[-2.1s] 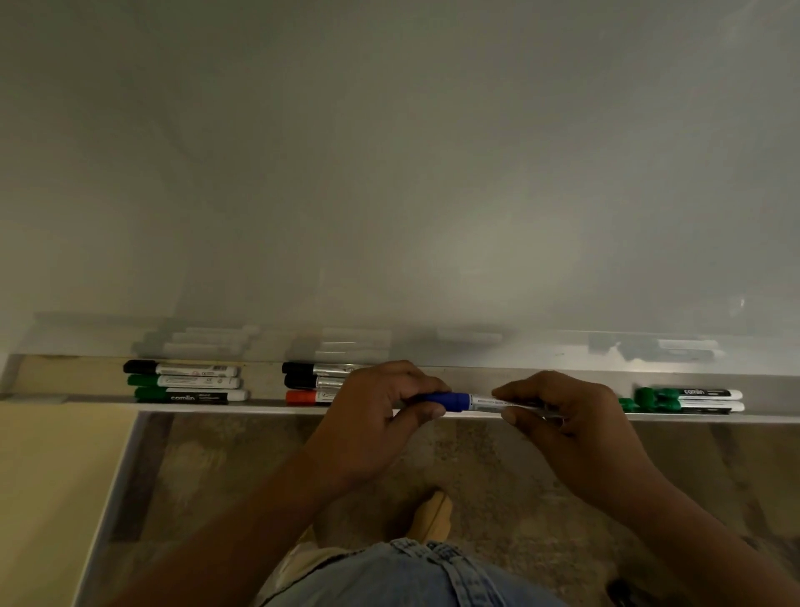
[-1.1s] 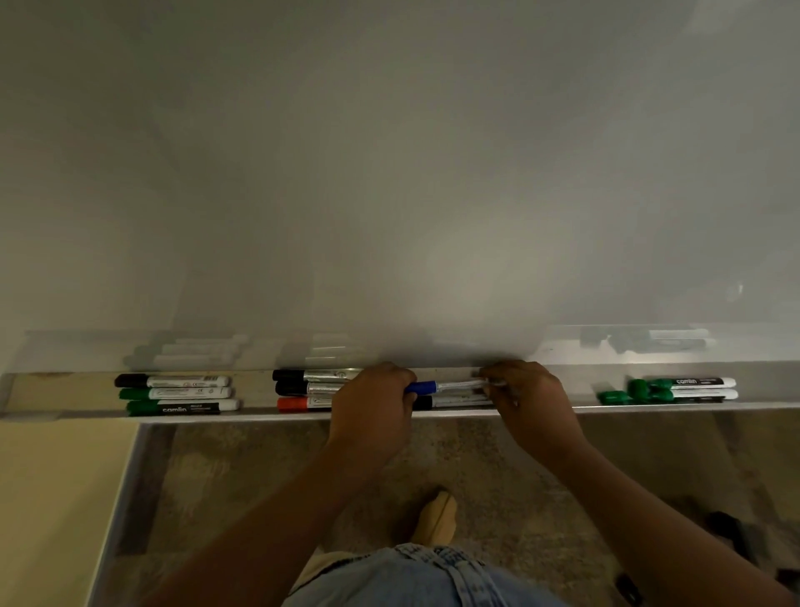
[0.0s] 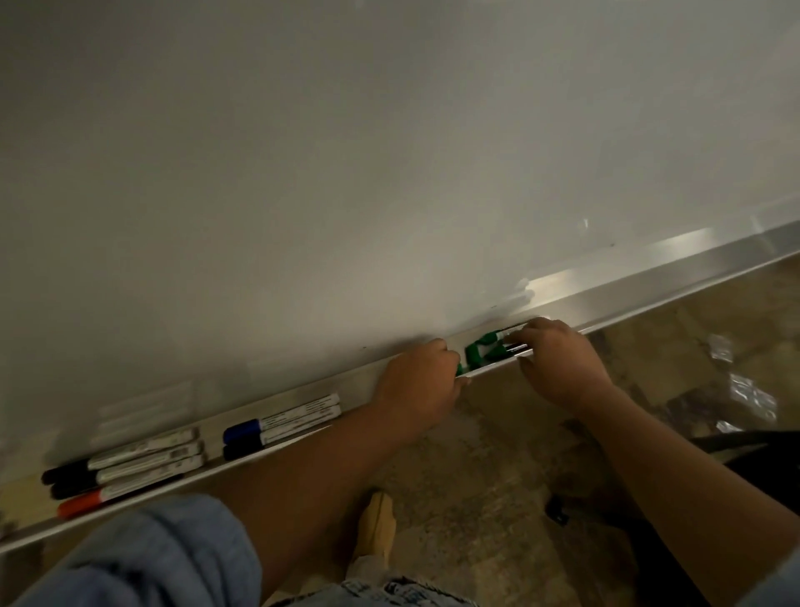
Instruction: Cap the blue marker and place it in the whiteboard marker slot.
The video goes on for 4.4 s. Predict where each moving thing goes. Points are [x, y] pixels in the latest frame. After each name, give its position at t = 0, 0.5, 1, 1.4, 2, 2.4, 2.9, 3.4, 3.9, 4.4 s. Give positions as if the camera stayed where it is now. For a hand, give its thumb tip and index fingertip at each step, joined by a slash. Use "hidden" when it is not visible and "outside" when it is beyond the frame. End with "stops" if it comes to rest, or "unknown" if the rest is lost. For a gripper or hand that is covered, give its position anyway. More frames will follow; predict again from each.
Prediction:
green Camlin marker: [506, 334] [508, 338] [483, 363] [451, 379] [443, 397] [443, 391] [427, 378] [433, 377] [432, 378] [417, 377]
green marker cap: [459, 369] [448, 372] [402, 384] [384, 398] [389, 405] [397, 405] [392, 390] [404, 385] hidden hidden
left hand: [468, 373]/[451, 369] [448, 373]/[446, 370] [405, 393]/[408, 371] [388, 404]/[392, 380] [391, 412]/[396, 389] [404, 413]/[404, 396] [396, 385]/[395, 377] [413, 379]/[411, 364] [421, 390]/[419, 374] [427, 392]/[425, 385]
right hand: [521, 358]/[503, 336] [513, 355]/[506, 341] [492, 367]/[478, 346] [462, 386]/[441, 361] [445, 405]/[431, 382] [443, 400]/[429, 382] [518, 355]/[504, 334] [517, 354]/[508, 339] [476, 346]/[491, 361] [464, 359]/[475, 359]

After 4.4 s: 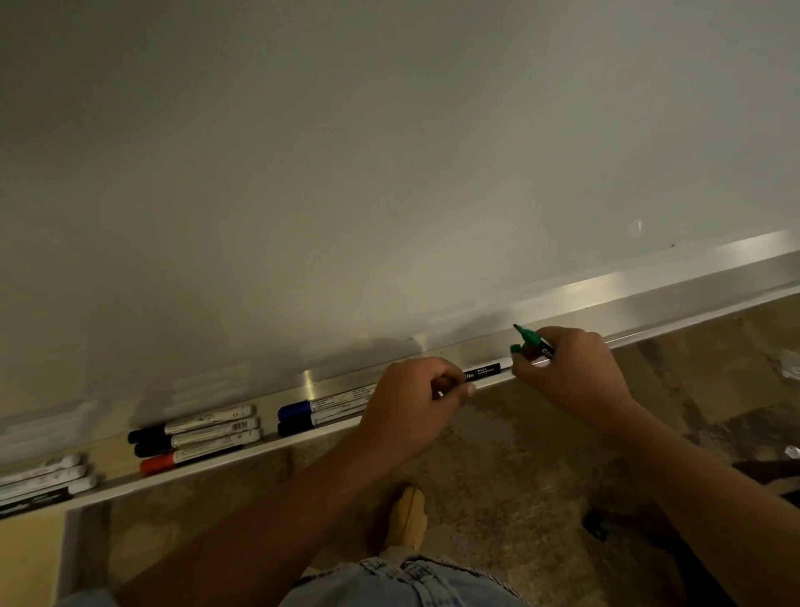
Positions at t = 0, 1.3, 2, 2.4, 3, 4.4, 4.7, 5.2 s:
blue marker: [330, 400] [330, 400] [330, 400] [330, 400] [330, 400] [268, 422] stops
green Camlin marker: [475, 373] [475, 373] [475, 373] [475, 373] [475, 373] [385, 385] stops
green Camlin marker: [545, 347] [459, 424] [464, 414] [461, 379] [452, 379] [385, 398] stops
green marker cap: hidden [427, 377] [427, 377] [427, 377] [427, 377] [358, 392] stops
green marker cap: [515, 350] [405, 405] [415, 409] [430, 386] [425, 386] [364, 403] stops
dark-capped marker: [329, 415] [329, 415] [329, 415] [329, 415] [329, 415] [294, 424] [290, 425] [285, 428]
red marker: [200, 451] [200, 451] [200, 451] [200, 451] [200, 451] [172, 459] [169, 460] [162, 463]
dark-capped marker: [196, 436] [196, 436] [196, 436] [196, 436] [196, 436] [165, 446] [162, 447] [158, 449]
black marker: [32, 468] [32, 468] [32, 468] [32, 468] [32, 468] [45, 463] [53, 462] [43, 467]
green marker with white barrel: [36, 482] [36, 482] [36, 482] [36, 482] [36, 482] [56, 476] [55, 476] [44, 482]
green Camlin marker: [42, 497] [42, 497] [42, 497] [42, 497] [42, 497] [62, 490] [61, 492] [49, 498]
left hand: [473, 384]/[470, 378] [399, 411]/[402, 389] [399, 417]/[407, 397] [411, 415]/[400, 380] [174, 495]/[101, 454] [58, 522]/outside [59, 520]/outside [72, 528]/outside
right hand: [510, 355]/[521, 356] [485, 423]/[473, 388] [472, 409]/[459, 388] [477, 364]/[471, 349] [431, 410]/[458, 350] [364, 456]/[389, 371] [358, 452]/[388, 367] [371, 400]/[431, 362]

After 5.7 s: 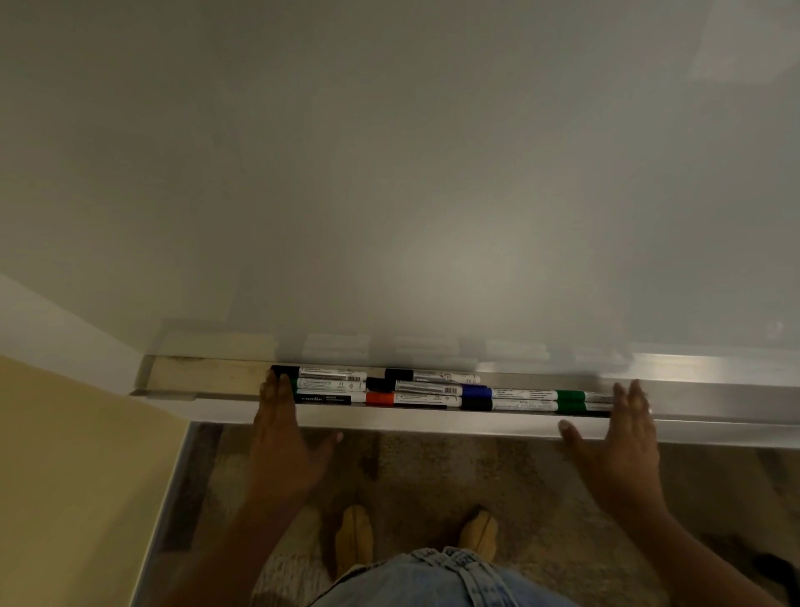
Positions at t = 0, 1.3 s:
left hand: [340, 432]/[286, 374] [366, 451]/[340, 399]
right hand: [561, 425]/[614, 383] [469, 485]/[517, 410]

